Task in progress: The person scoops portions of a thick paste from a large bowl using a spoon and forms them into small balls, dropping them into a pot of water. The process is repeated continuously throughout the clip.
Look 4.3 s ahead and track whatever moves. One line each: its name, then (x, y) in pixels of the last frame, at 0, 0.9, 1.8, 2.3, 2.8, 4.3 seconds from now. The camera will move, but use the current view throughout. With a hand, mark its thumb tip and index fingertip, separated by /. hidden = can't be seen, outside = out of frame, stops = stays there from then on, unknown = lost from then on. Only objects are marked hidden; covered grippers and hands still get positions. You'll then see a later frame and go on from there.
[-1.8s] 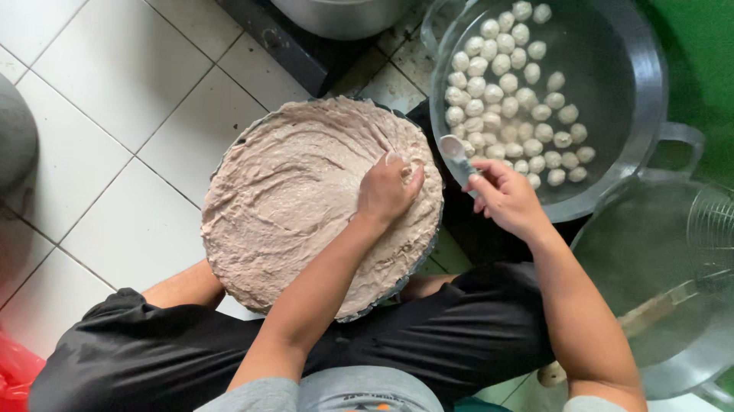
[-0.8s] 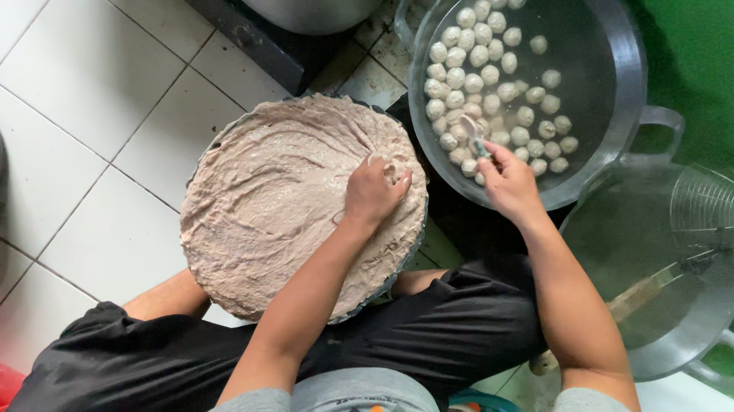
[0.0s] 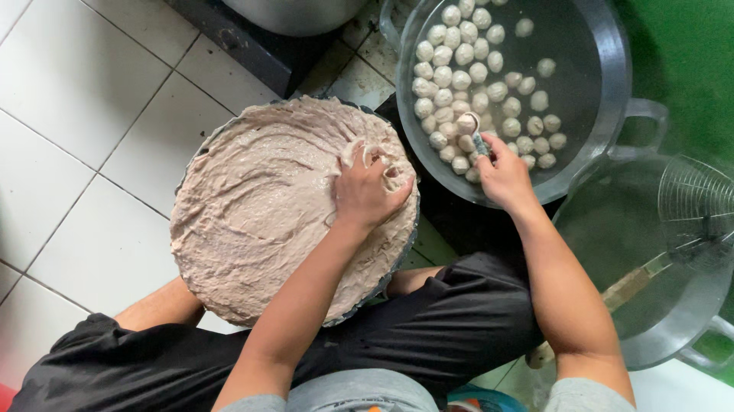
small metal spoon with teal handle: (475, 133) (410, 178) (403, 177) (495, 125) (488, 118) (400, 186)
left hand: (411, 180)/(389, 172) (402, 177)/(391, 168) (397, 170)/(388, 167) (401, 172)/(380, 164) (405, 174)/(388, 175) (398, 179)/(385, 177)
right hand: (478, 155)/(480, 132) (430, 190)/(414, 181) (420, 198)/(406, 177) (498, 148)/(504, 125) (491, 142)/(494, 129) (418, 203)/(403, 186)

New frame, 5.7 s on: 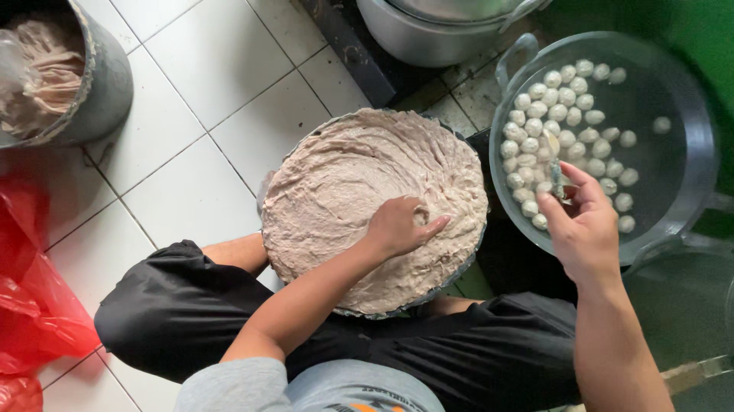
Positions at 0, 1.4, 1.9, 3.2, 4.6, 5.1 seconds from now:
small metal spoon with teal handle: (554, 162) (456, 206) (454, 210) (582, 179) (555, 180) (485, 196)
left hand: (446, 222)/(422, 215) (448, 206)/(440, 197) (432, 175)/(408, 162) (463, 207)/(441, 189) (466, 211)/(438, 199) (470, 200)/(453, 192)
right hand: (539, 194)/(556, 163) (474, 234)/(469, 210) (471, 235)/(466, 211) (576, 197)/(586, 185) (556, 200)/(562, 193) (499, 222)/(497, 206)

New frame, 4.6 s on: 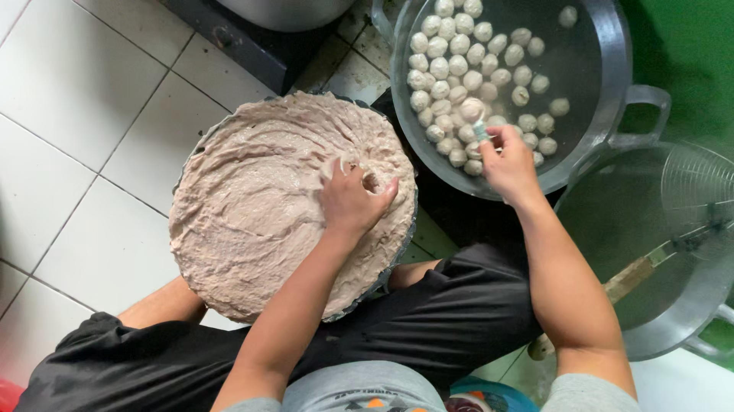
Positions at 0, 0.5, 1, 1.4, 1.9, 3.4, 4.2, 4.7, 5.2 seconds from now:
small metal spoon with teal handle: (477, 121) (410, 163) (432, 151) (496, 115) (409, 165) (418, 169) (489, 118) (439, 144) (401, 179)
left hand: (396, 184)/(366, 180) (397, 172)/(378, 168) (388, 169)/(363, 163) (402, 195)/(380, 175) (395, 172)/(380, 167) (393, 182)/(372, 175) (278, 124)/(252, 126) (402, 163)/(383, 164) (399, 170)/(388, 166)
right hand: (483, 142)/(487, 132) (431, 185)/(426, 169) (448, 169)/(443, 157) (500, 136)/(508, 123) (426, 186)/(421, 171) (438, 186)/(428, 176) (491, 141)/(497, 126) (456, 164)/(451, 158) (419, 195)/(407, 182)

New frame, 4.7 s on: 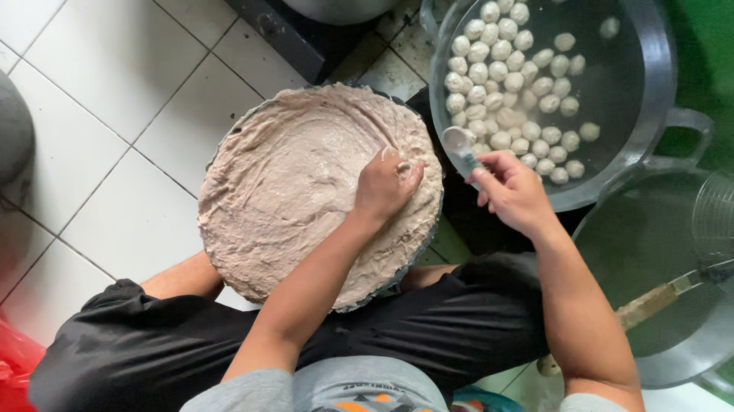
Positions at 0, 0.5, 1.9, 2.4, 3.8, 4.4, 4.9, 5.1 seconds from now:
small metal spoon with teal handle: (462, 150) (422, 182) (430, 179) (531, 120) (561, 115) (568, 112) (538, 120) (487, 137)
left hand: (424, 166)/(404, 166) (421, 172)/(410, 168) (426, 174)/(413, 165) (428, 176)/(404, 172) (379, 245)/(381, 185) (317, 308)/(342, 246) (426, 191)/(404, 152) (430, 168)/(410, 168)
right hand: (478, 172)/(473, 165) (438, 199)/(427, 186) (445, 195)/(434, 183) (529, 144)/(540, 117) (551, 141)/(570, 115) (555, 135)/(577, 114) (537, 145)/(544, 131) (496, 163)/(493, 150)

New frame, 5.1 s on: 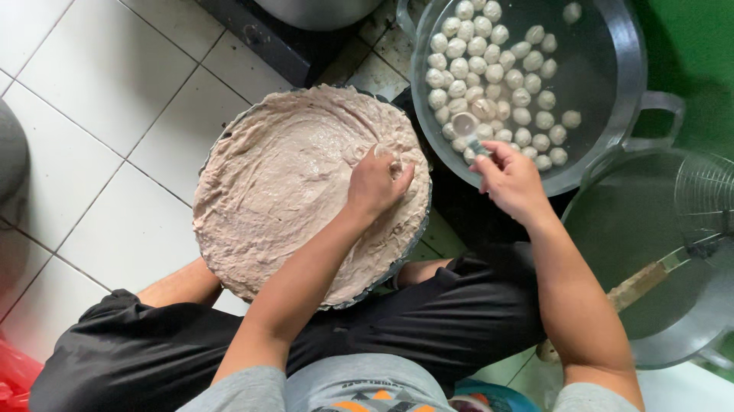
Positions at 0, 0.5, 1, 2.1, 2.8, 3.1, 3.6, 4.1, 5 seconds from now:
small metal spoon with teal handle: (469, 133) (419, 178) (513, 128) (518, 125) (421, 181) (460, 151) (454, 152) (430, 173) (486, 126)
left hand: (414, 167)/(395, 167) (414, 174)/(405, 167) (412, 179)/(389, 152) (417, 186)/(395, 170) (418, 177)/(410, 169) (415, 173)/(393, 170) (419, 170)/(401, 166) (408, 170)/(386, 164) (415, 161)/(400, 162)
right hand: (479, 158)/(476, 145) (432, 198)/(420, 179) (516, 152)/(522, 127) (515, 149)/(521, 124) (437, 201)/(423, 178) (472, 170)/(462, 151) (470, 176)/(460, 158) (450, 191)/(433, 177) (491, 153)/(489, 145)

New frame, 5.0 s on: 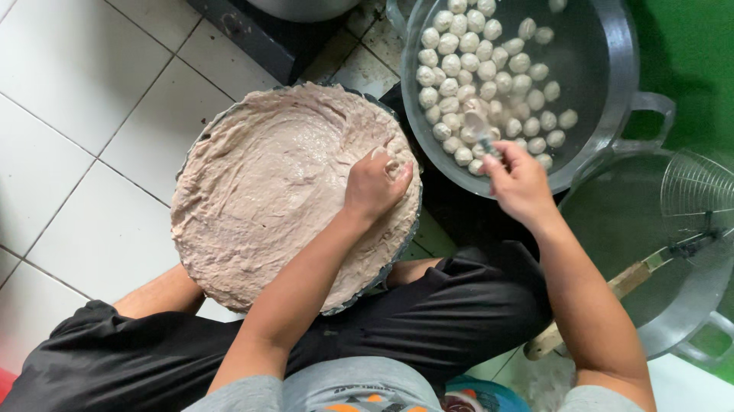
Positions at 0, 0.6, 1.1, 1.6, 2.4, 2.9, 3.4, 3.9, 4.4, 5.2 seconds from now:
small metal spoon with teal handle: (481, 132) (429, 177) (482, 141) (422, 188) (423, 174) (448, 154) (505, 125) (424, 171) (455, 157) (412, 188)
left hand: (411, 167)/(395, 168) (415, 174)/(396, 165) (414, 174)/(392, 173) (417, 181)/(402, 172) (413, 178)/(394, 174) (404, 173)/(377, 162) (413, 194)/(387, 178) (415, 175)/(401, 168) (412, 184)/(387, 181) (410, 184)/(401, 176)
right hand: (486, 160)/(483, 151) (448, 194)/(434, 179) (490, 166)/(486, 151) (440, 206)/(424, 191) (444, 200)/(433, 179) (463, 172)/(455, 158) (508, 145)/(517, 132) (443, 195)/(436, 177) (466, 177)/(459, 164) (427, 205)/(413, 192)

